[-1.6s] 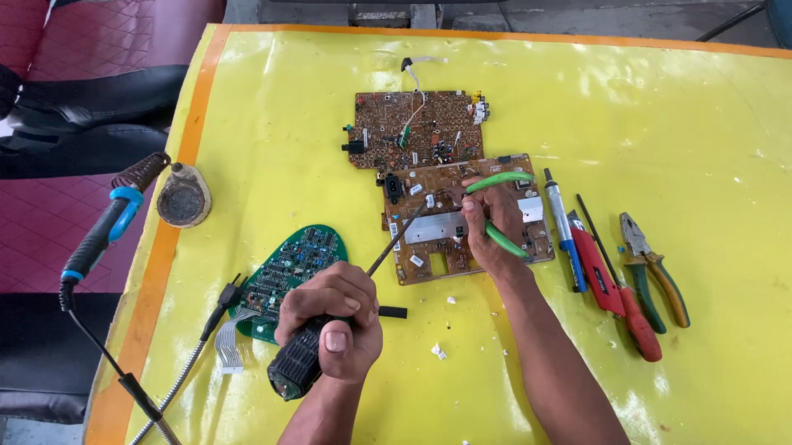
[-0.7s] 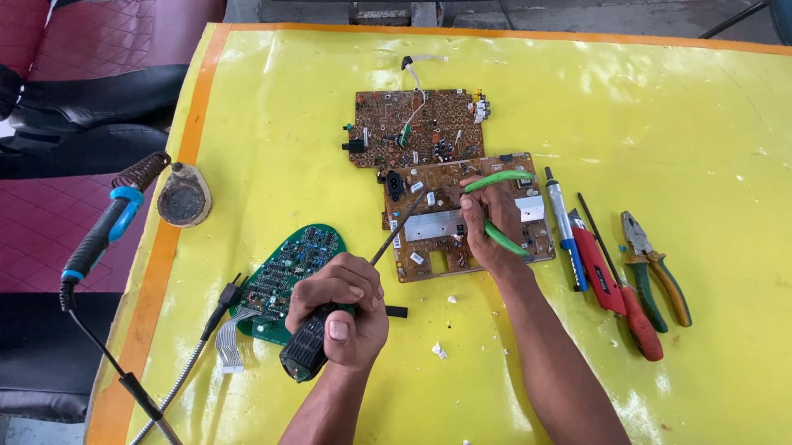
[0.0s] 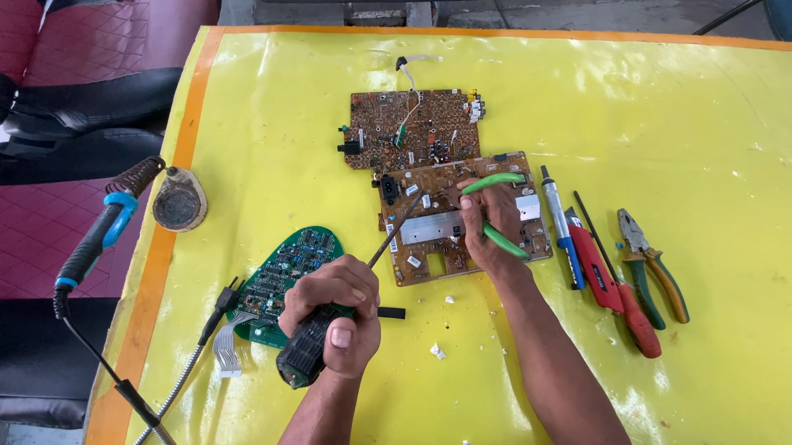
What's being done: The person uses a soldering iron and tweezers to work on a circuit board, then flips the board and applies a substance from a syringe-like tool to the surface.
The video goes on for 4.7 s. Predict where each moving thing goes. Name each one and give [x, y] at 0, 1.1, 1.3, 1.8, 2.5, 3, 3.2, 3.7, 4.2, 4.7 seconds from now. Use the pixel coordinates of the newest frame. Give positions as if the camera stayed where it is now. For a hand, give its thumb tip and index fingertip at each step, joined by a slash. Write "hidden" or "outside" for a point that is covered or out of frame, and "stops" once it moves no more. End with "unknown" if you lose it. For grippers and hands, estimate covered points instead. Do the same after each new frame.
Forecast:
black-handled screwdriver: [349, 294] [350, 293] [353, 298] [378, 294] [381, 283] [385, 276] [389, 281] [396, 281] stops
green-handled cutting pliers: [479, 206] [486, 206] [486, 205] [485, 204] [483, 202] [487, 201] [491, 193] [485, 199] [491, 190] [483, 204]
left hand: [344, 321]/[357, 302] [347, 312]/[362, 298] [345, 320]/[358, 306] [381, 322]/[391, 306] [380, 307]/[391, 293] [384, 299]/[394, 289] [394, 313]/[403, 302] [412, 305]/[417, 297] [408, 307]/[416, 296] [410, 316]/[416, 307]
right hand: [466, 199]/[461, 194] [476, 195]/[472, 195] [479, 195]/[468, 187] [468, 191]/[470, 195] [465, 193]/[470, 192] [479, 191]/[472, 183] [477, 183]/[481, 167] [461, 193]/[473, 180] [474, 193]/[479, 167] [472, 200]/[468, 177]

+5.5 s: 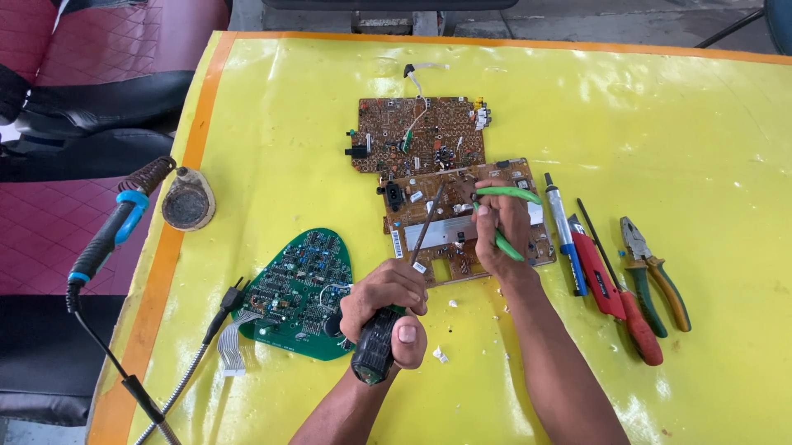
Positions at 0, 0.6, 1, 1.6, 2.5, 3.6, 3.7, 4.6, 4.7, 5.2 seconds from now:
black-handled screwdriver: [400, 287] [399, 286] [384, 291] [374, 293] [333, 291] [344, 302] [333, 303] [324, 300] [326, 301] [344, 299]
green-handled cutting pliers: [490, 211] [487, 211] [476, 213] [474, 211] [484, 212] stops
left hand: [404, 320]/[414, 305] [413, 314]/[417, 306] [386, 316]/[395, 302] [372, 313]/[381, 303] [322, 302]/[341, 295] [365, 329]/[368, 313] [334, 325]/[347, 304] [311, 305]/[325, 302] [310, 310]/[323, 306] [333, 313]/[344, 307]
right hand: [486, 207]/[477, 191] [478, 208]/[478, 195] [465, 211]/[462, 191] [461, 210]/[463, 190] [478, 211]/[478, 209] [480, 211]/[470, 193] [479, 209]/[471, 191] [481, 213]/[474, 212] [480, 214]/[472, 199] [474, 215]/[469, 212]

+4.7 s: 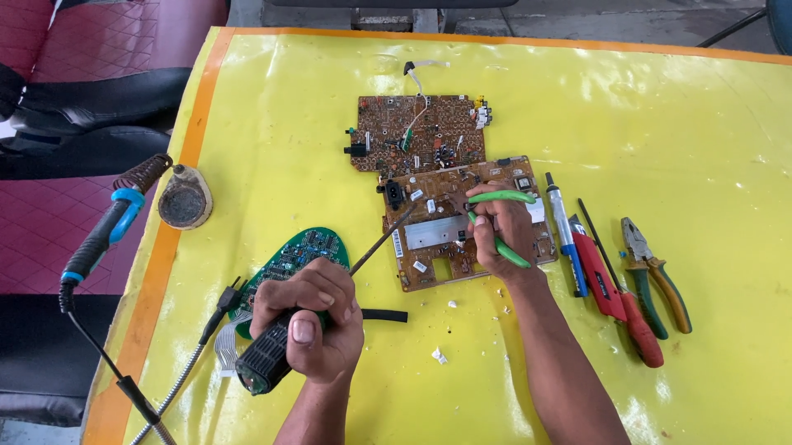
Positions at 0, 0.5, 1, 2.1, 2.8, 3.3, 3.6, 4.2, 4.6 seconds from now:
black-handled screwdriver: [324, 303] [342, 301] [355, 305] [374, 311] [372, 314] [362, 317] [375, 313] [363, 307] [363, 308]
green-handled cutting pliers: [485, 215] [481, 216] [479, 216] [483, 218] [482, 213] [490, 213] [494, 210] [514, 207] [518, 207]
left hand: [308, 312]/[321, 308] [331, 316]/[343, 309] [351, 324]/[361, 313] [384, 335]/[388, 320] [385, 344]/[389, 329] [362, 342]/[372, 329] [391, 337]/[394, 324] [371, 332]/[379, 316] [371, 335]/[377, 317]
right hand: [481, 215]/[472, 199] [474, 215]/[469, 212] [472, 212]/[467, 217] [479, 215]/[473, 213] [471, 209]/[473, 211] [486, 209]/[485, 208] [490, 205]/[488, 203] [511, 206]/[503, 194] [516, 205]/[512, 198]

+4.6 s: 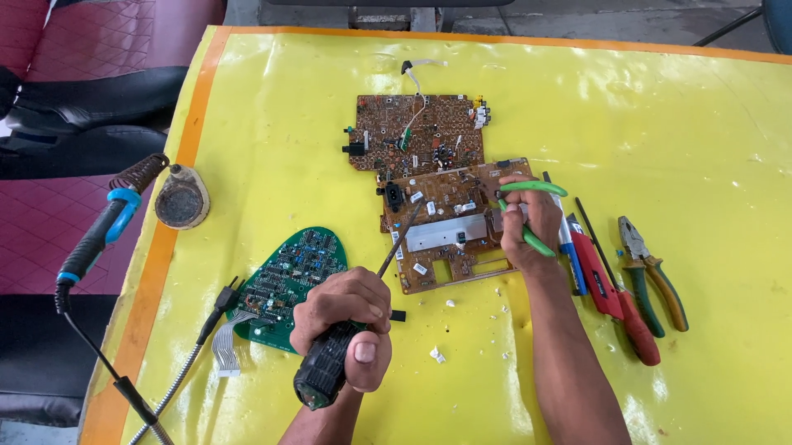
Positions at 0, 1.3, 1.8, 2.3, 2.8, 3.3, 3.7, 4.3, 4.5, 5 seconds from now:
black-handled screwdriver: [360, 308] [370, 301] [373, 298] [378, 301] [369, 302] [338, 310] [333, 305] [326, 301] [316, 303] [322, 297]
green-handled cutting pliers: [516, 206] [539, 198] [542, 193] [544, 191] [539, 190] [488, 206] [481, 208] [485, 203] [489, 200] [484, 204]
left hand: [368, 335]/[374, 317] [378, 324]/[385, 308] [379, 321]/[385, 308] [388, 322]/[396, 312] [375, 325]/[383, 309] [354, 330]/[362, 317] [335, 317]/[351, 305] [332, 323]/[347, 308] [310, 325]/[325, 306] [303, 304]/[321, 299]
right hand: [514, 204]/[510, 198] [543, 202]/[537, 198] [546, 197]/[532, 177] [548, 196]/[534, 179] [542, 195]/[528, 176] [482, 210]/[481, 211] [474, 214]/[476, 215] [477, 210]/[467, 187] [482, 208]/[472, 183] [475, 209]/[478, 207]

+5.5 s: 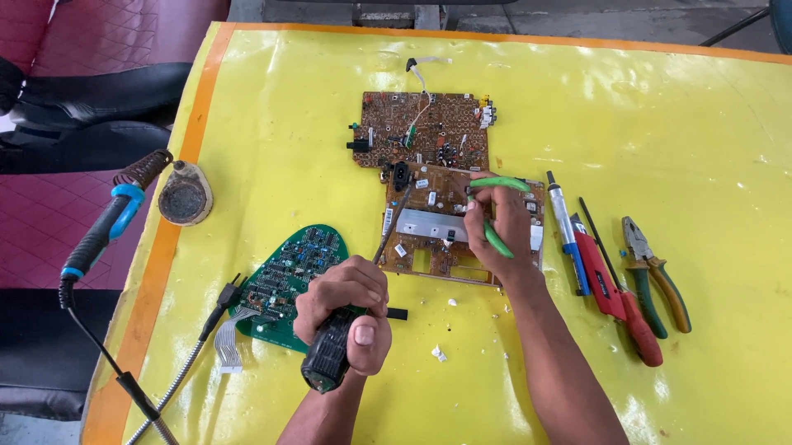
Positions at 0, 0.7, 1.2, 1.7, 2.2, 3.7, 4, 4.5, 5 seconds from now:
black-handled screwdriver: [361, 292] [362, 301] [357, 300] [276, 353] [248, 303] [355, 268] stops
green-handled cutting pliers: [484, 206] [487, 204] [491, 204] [476, 211] [456, 247] [585, 238] [597, 242] [585, 243] [598, 249]
left hand: [363, 321]/[373, 303] [352, 320]/[360, 313] [349, 320]/[361, 308] [309, 343]/[328, 324] [322, 298]/[305, 284] [381, 315]/[374, 299] [405, 288]/[380, 280] [411, 280]/[392, 251] [410, 270]/[378, 236]
right hand: [474, 203]/[480, 202] [474, 205]/[480, 201] [476, 204]/[482, 202] [464, 203]/[471, 173] [451, 216]/[446, 183] [614, 226]/[573, 222] [606, 239]/[595, 229] [605, 232]/[583, 212] [483, 235]/[528, 198]

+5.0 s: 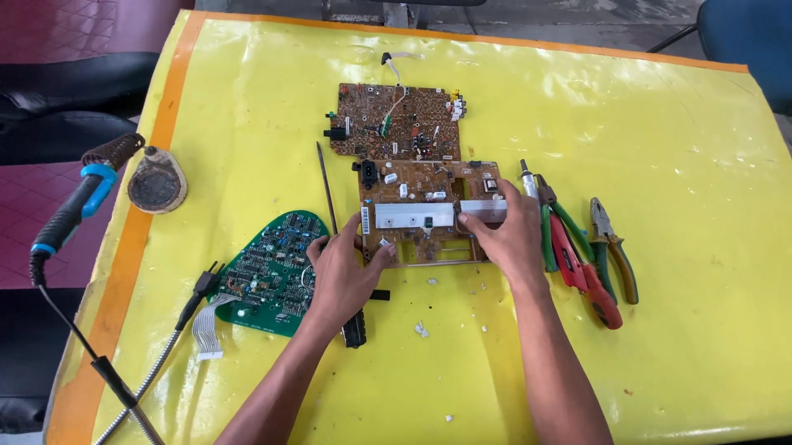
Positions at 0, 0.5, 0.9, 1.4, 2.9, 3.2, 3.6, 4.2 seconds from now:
green-handled cutting pliers: [553, 219] [553, 219] [553, 219] [553, 219] [553, 219] [553, 219] [559, 213] [559, 203]
brown circuit board with silver heatsinks and green underside: [433, 213] [443, 188] [458, 174] [464, 179] [424, 218] stops
left hand: [393, 249]/[360, 219] [390, 233]/[365, 202] [420, 238]/[413, 232] [468, 275]/[460, 227] [368, 206]/[361, 179] [374, 208]/[364, 178] [393, 213]/[372, 182] [393, 214]/[373, 184]
right hand: [460, 216]/[500, 182] [484, 197]/[530, 158] [463, 260]/[496, 181] [549, 196]/[522, 183] [480, 206]/[497, 185] [486, 206]/[497, 192] [531, 225]/[560, 207] [546, 212]/[567, 198]

